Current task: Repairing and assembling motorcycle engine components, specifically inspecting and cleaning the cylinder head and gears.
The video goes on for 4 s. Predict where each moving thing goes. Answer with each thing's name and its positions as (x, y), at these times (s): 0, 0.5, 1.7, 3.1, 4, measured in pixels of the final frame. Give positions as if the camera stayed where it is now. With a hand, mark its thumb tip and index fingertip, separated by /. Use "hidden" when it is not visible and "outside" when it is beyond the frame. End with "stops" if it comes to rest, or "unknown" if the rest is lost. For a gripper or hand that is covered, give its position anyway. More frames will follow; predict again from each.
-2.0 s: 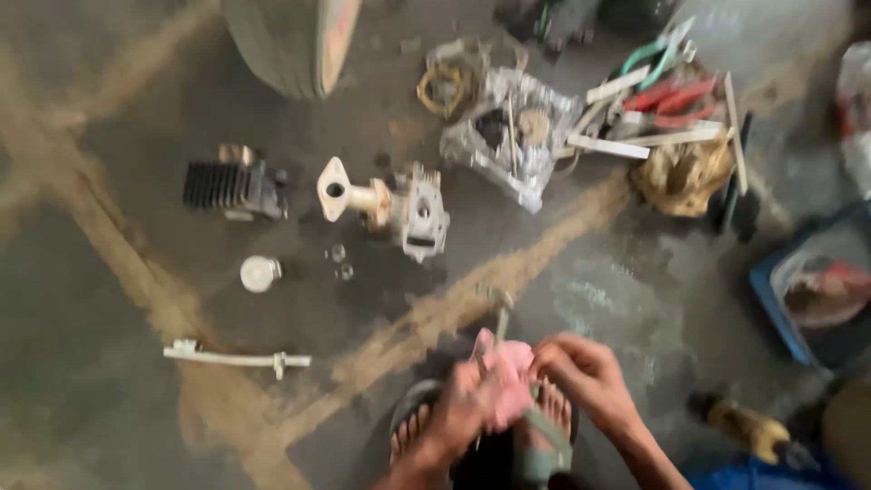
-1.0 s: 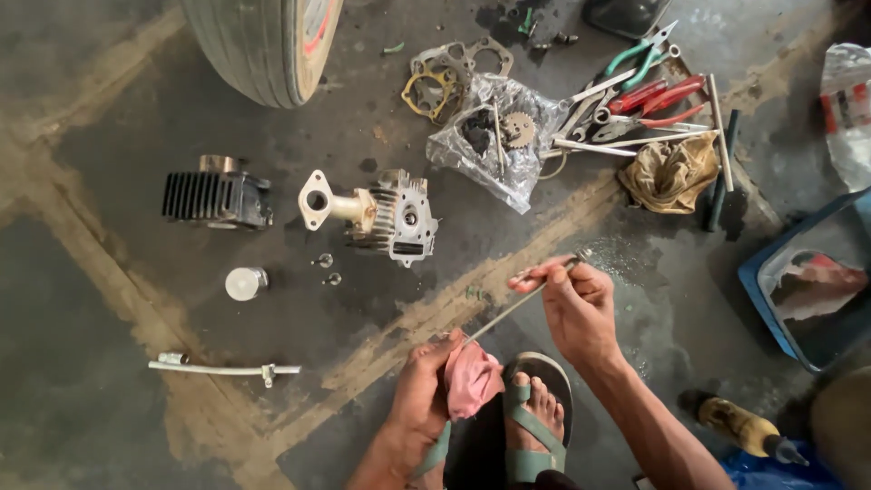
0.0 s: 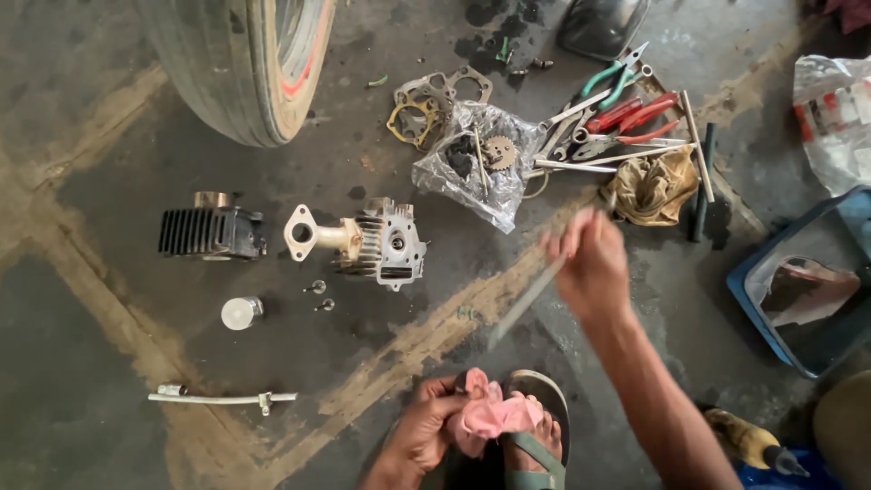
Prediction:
pink cleaning rag: (487, 414) (469, 408) (452, 369) (485, 373) (465, 387)
long steel engine bolt: (528, 299) (488, 145) stops
left hand: (473, 400)/(480, 392) (454, 396)/(463, 394) (416, 364)/(435, 351) (476, 425)/(463, 375) (455, 386)/(490, 387)
right hand: (596, 225)/(573, 230) (483, 95)/(481, 111) (470, 305)/(459, 286) (501, 367)/(503, 373) (477, 415)/(461, 395)

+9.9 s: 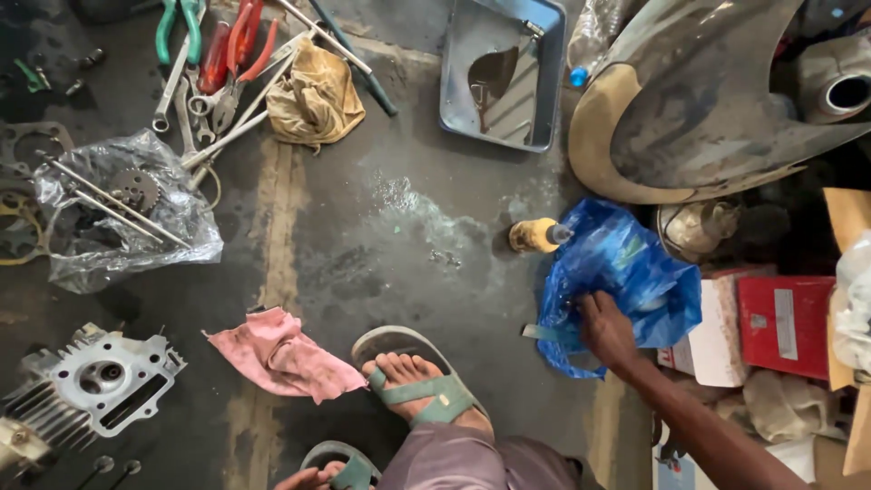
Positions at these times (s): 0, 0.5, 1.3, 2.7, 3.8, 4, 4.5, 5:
pink cleaning rag: (282, 357) (282, 357) (282, 357) (302, 357) (312, 379) (312, 368) (317, 356) (338, 386)
left hand: (301, 471)/(314, 455) (302, 479)/(310, 461) outside/(313, 461) (266, 418)/(265, 406) (276, 401)/(290, 402) (306, 394)/(317, 391) (279, 395)/(303, 406) (291, 395)/(311, 392)
right hand: (584, 312)/(579, 302) (591, 313)/(582, 301) (581, 308)/(584, 305) (485, 309)/(476, 293) (305, 441)/(268, 410) (301, 404)/(279, 391) (298, 403)/(292, 387) (300, 391)/(284, 384)

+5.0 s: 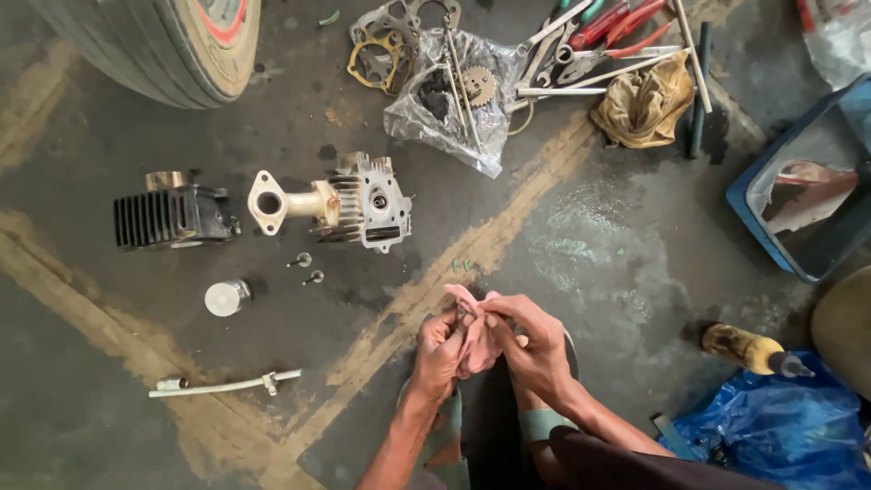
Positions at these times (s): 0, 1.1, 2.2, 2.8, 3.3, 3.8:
pink cleaning rag: (475, 333) (469, 332) (466, 320) (456, 315) (472, 301) (467, 321)
small metal fastener: (464, 309) (490, 313) hidden hidden hidden hidden
left hand: (469, 314)/(483, 324) (468, 328)/(476, 335) (479, 342)/(481, 355) (465, 331)/(464, 321) (498, 335)/(488, 305) (465, 333)/(469, 331)
right hand: (492, 317)/(488, 303) (505, 312)/(493, 306) (485, 335)/(476, 323) (481, 314)/(478, 316) (484, 311)/(474, 318) (513, 225)/(507, 240)

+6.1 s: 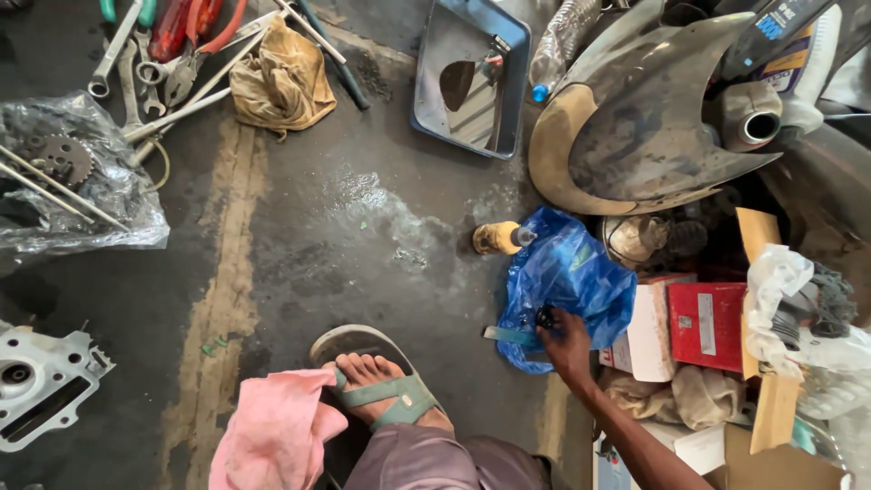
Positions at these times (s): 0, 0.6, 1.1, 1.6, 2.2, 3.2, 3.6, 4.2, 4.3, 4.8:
pink cleaning rag: (279, 429) (262, 428) (234, 395) (207, 421) (230, 459) (177, 460) (195, 447) (186, 468) (190, 466) (226, 440)
round black chain roller: (547, 320) (406, 328) (252, 397) (237, 421) (233, 428) (207, 413) (240, 472) (225, 435) (224, 433) (225, 458)
left hand: outside/(362, 435) (265, 407)/(265, 354) (261, 418)/(265, 409) (238, 448)/(244, 428) (218, 457)/(226, 444) (202, 447)/(207, 453) (224, 453)/(216, 451) (212, 472)/(212, 461) (209, 470)/(213, 461) (227, 466)/(226, 471)
right hand: (541, 328)/(553, 310) (433, 318)/(395, 325) (271, 393)/(262, 411) (231, 432)/(208, 415) (224, 430)/(201, 416) (215, 422)/(202, 411) (235, 464)/(224, 466) (236, 456)/(223, 433) (232, 456)/(218, 432) outside/(212, 484)

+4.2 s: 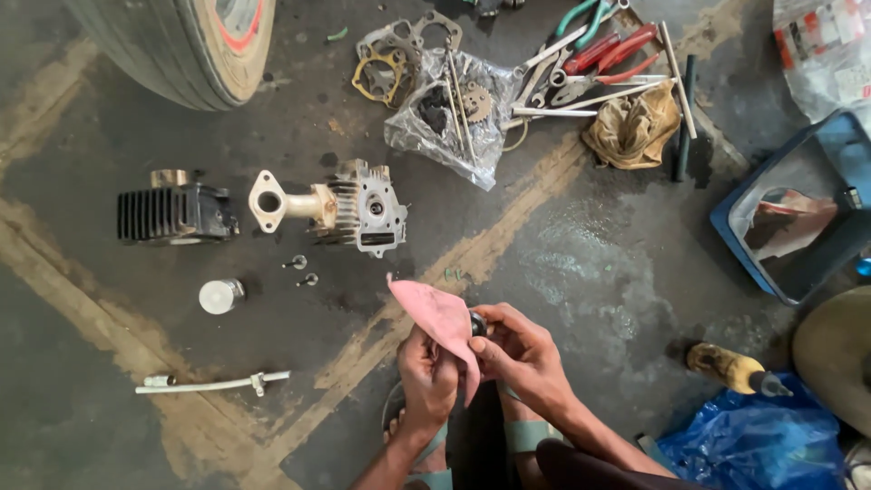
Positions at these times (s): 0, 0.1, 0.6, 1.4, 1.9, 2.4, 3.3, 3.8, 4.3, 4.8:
pink cleaning rag: (440, 323) (444, 324) (482, 330) (452, 345) (443, 319) (448, 331) (442, 334) (442, 359) (437, 357) (446, 311)
round black chain roller: (476, 325) (480, 323) (480, 341) (481, 371) (476, 327) (471, 346) (458, 367) (458, 342) (453, 337) (449, 331)
left hand: (451, 340)/(456, 334) (453, 337)/(458, 335) (471, 347)/(468, 349) (452, 367)/(453, 370) (446, 340)/(461, 335) (451, 348)/(455, 350) (452, 334)/(458, 299) (429, 335)/(459, 313) (424, 336)/(429, 312) (437, 335)/(458, 316)
right hand: (476, 346)/(471, 322) (478, 343)/(474, 319) (477, 364)/(475, 351) (493, 363)/(484, 348) (476, 340)/(475, 307) (473, 358)/(474, 335) (459, 384)/(477, 309) (460, 355)/(480, 302) (494, 340)/(499, 301) (453, 361)/(459, 335)

